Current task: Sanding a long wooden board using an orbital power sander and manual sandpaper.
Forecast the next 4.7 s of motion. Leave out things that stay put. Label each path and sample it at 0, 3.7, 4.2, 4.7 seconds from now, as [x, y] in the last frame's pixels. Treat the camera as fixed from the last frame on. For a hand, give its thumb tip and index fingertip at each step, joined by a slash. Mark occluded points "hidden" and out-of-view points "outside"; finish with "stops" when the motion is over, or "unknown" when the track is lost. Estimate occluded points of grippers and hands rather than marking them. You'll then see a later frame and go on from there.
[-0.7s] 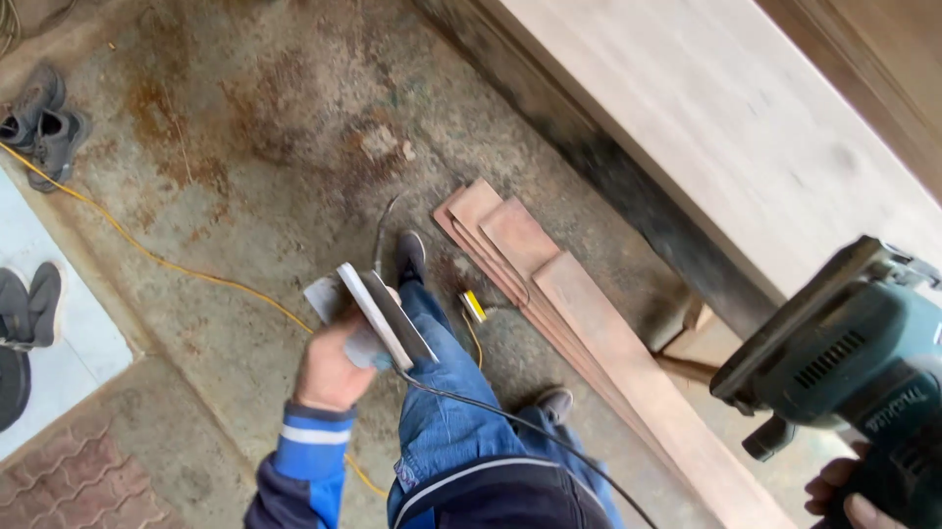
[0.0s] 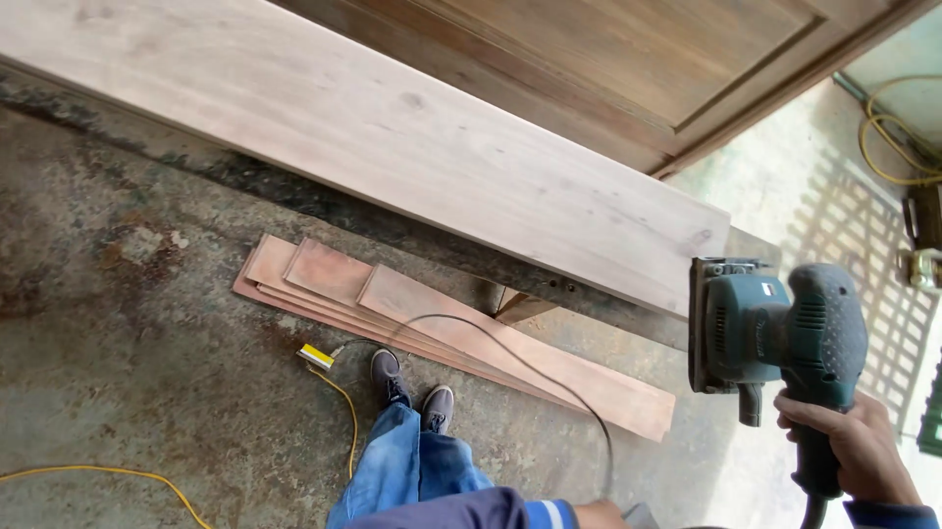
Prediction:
teal orbital power sander: [777, 335] hidden hidden [645, 258]
folded sandpaper sheet: [642, 517] hidden [510, 477] [342, 525]
yellow extension socket box: [315, 357] [348, 376] [352, 385] [352, 385]
right hand: [785, 407]/[795, 399] [421, 381]/[417, 373] [481, 430]/[469, 403] [678, 336]/[696, 305]

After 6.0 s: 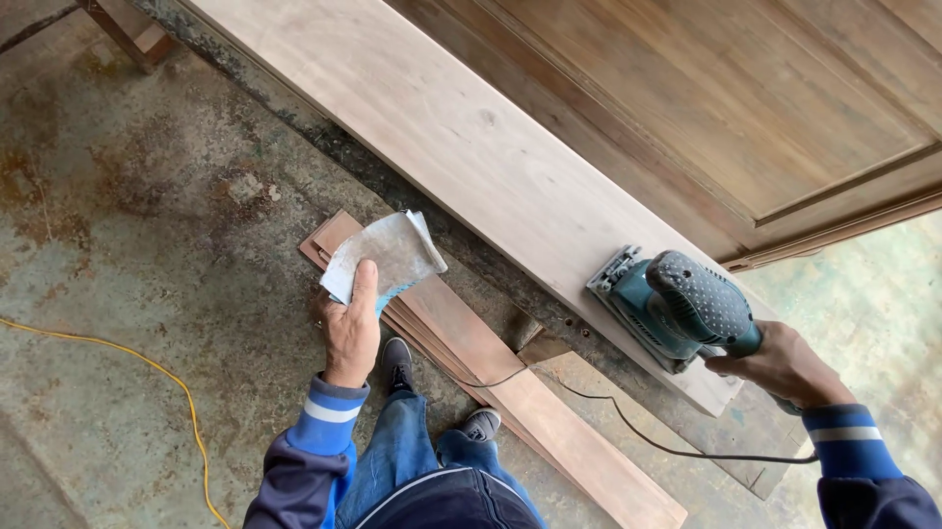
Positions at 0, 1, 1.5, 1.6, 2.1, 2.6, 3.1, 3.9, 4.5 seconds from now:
teal orbital power sander: [674, 309] [640, 253] [744, 351] [764, 372] [771, 396] [664, 330] [577, 260] [728, 397] [752, 412]
folded sandpaper sheet: [386, 257] [680, 193] [811, 309] [835, 334] [836, 365] [711, 286] [608, 205] [787, 362] [814, 386]
left hand: [366, 267]/[376, 257] [652, 194]/[681, 161] [777, 307]/[792, 282] [801, 327]/[813, 306] [803, 361]/[807, 340] [679, 285]/[684, 267] [583, 208]/[584, 193] [757, 359]/[762, 338] [784, 386]/[784, 363]
right hand: [710, 365]/[721, 356] [645, 296]/[661, 288] [751, 402]/[763, 386] [768, 423]/[778, 407] [776, 447]/[792, 435] [679, 381]/[689, 365] [590, 309]/[603, 292] [730, 446]/[741, 430] [761, 463]/[773, 447]

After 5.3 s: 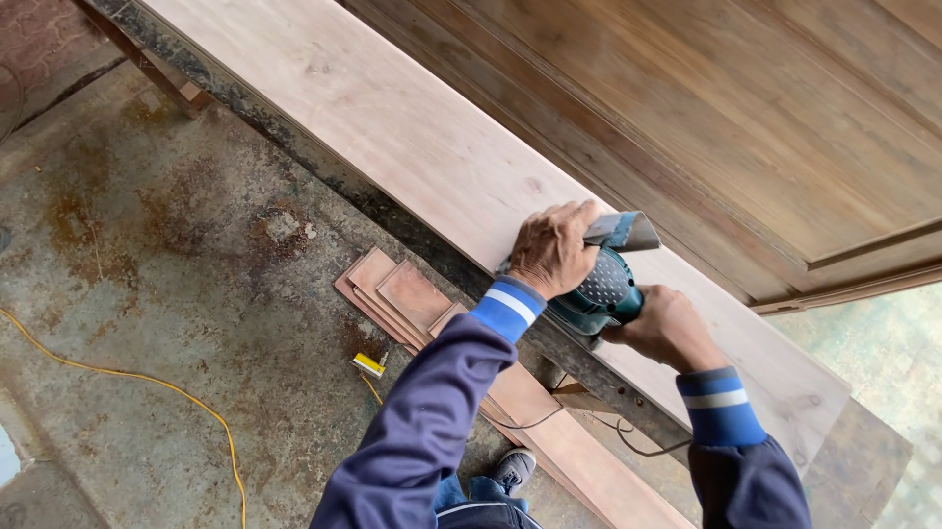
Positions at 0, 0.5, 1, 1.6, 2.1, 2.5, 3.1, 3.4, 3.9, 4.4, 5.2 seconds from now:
teal orbital power sander: [592, 289] [479, 204] [559, 271] [760, 412] [791, 389] [683, 281] [572, 212] [670, 267] [814, 351] [796, 342] [595, 190]
folded sandpaper sheet: [621, 232] [498, 142] [583, 220] [807, 371] [849, 344] [722, 225] [589, 152] [701, 210] [887, 308] [861, 297] [620, 124]
left hand: [592, 236]/[592, 212] [475, 144]/[479, 126] [569, 207]/[566, 206] [778, 367]/[779, 347] [811, 345]/[820, 323] [691, 228]/[696, 208] [575, 144]/[571, 142] [676, 206]/[678, 198] [851, 305]/[851, 288] [823, 298]/[824, 277] [600, 122]/[602, 114]
right hand: [606, 335]/[624, 320] [509, 247]/[518, 235] [583, 314]/[586, 303] [768, 461]/[779, 440] [798, 434]/[809, 416] [692, 327]/[704, 304] [606, 251]/[604, 243] [679, 311]/[690, 295] [821, 405]/[830, 393] [804, 393]/[818, 382] [625, 236]/[628, 222]

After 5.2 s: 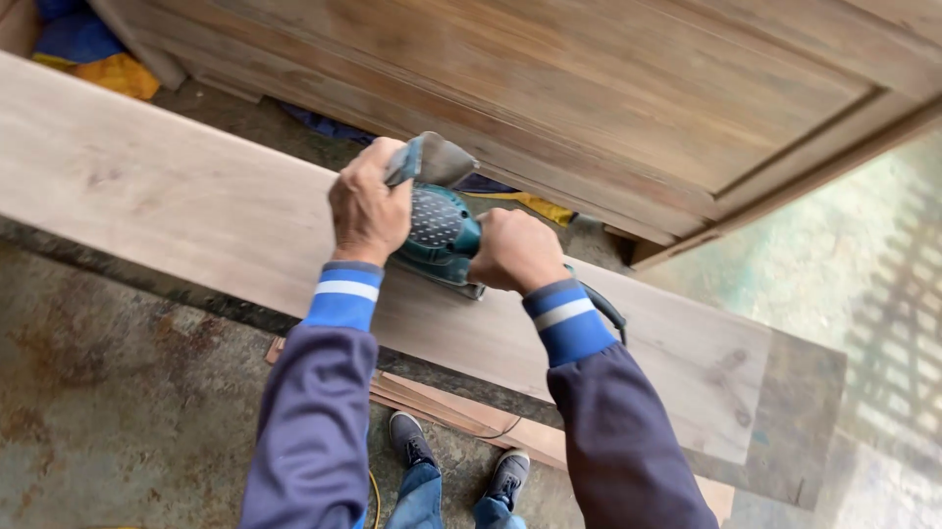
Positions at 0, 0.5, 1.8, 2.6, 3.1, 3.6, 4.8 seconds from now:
teal orbital power sander: [433, 232] [601, 265] hidden hidden [591, 311] [610, 333] [247, 258]
folded sandpaper sheet: [431, 160] [623, 196] hidden hidden hidden [633, 290] [219, 168]
left hand: [410, 163]/[408, 155] [594, 202]/[592, 185] unknown
right hand: [483, 269]/[486, 250] [620, 309]/[631, 284] unknown

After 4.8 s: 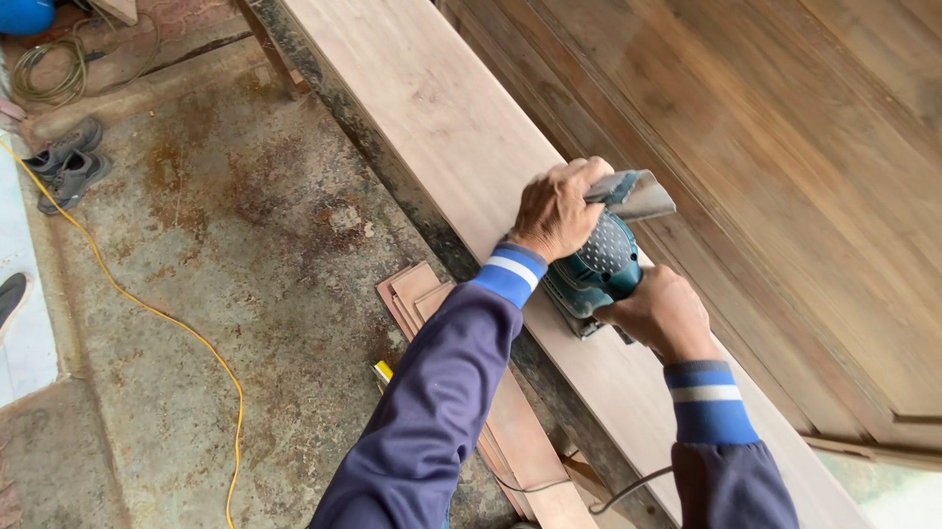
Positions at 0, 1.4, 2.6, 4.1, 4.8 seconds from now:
teal orbital power sander: [598, 267] [784, 510] [707, 387] [608, 279] [652, 314]
folded sandpaper sheet: [630, 194] [866, 498] [762, 341] [641, 218] [695, 255]
left hand: [600, 192]/[602, 177] [819, 479]/[831, 459] [727, 336]/[737, 310] [615, 224]/[613, 203] [664, 254]/[669, 234]
right hand: [599, 315]/[624, 308] outside [707, 440]/[732, 430] [617, 330]/[645, 317] [654, 363]/[679, 352]

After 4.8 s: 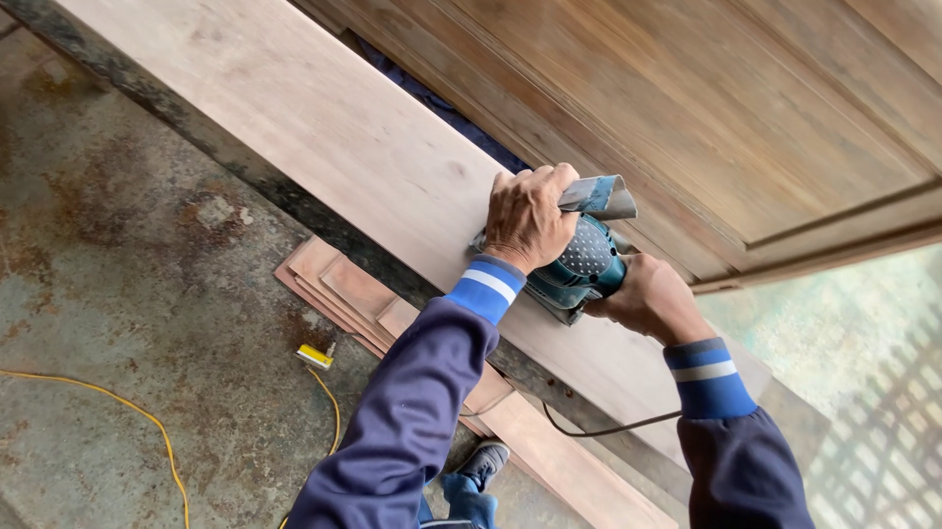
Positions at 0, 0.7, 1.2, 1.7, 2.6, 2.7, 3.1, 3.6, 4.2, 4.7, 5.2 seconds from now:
teal orbital power sander: [574, 264] [740, 373] [667, 308] [508, 188] [379, 132] [403, 156] [572, 303] [638, 419] [392, 255] [252, 162] [447, 283]
folded sandpaper sheet: [598, 197] [802, 337] [705, 254] [524, 109] [378, 45] [409, 72] [585, 247] [685, 382] [385, 185] [241, 73] [450, 214]
left hand: [570, 203]/[570, 183] [771, 338]/[768, 318] [686, 264]/[676, 244] [503, 122]/[492, 104] [363, 51]/[347, 41] [392, 81]/[376, 65] [564, 255]/[561, 238] [670, 379]/[663, 365] [369, 194]/[357, 175] [226, 79]/[211, 65] [433, 218]/[420, 200]
right hand: [587, 310]/[606, 291] [748, 421]/[766, 411] [686, 352]/[702, 341] [531, 231]/[548, 220] [407, 181]/[429, 158] [429, 203]/[452, 184] [597, 354]/[620, 345] unknown

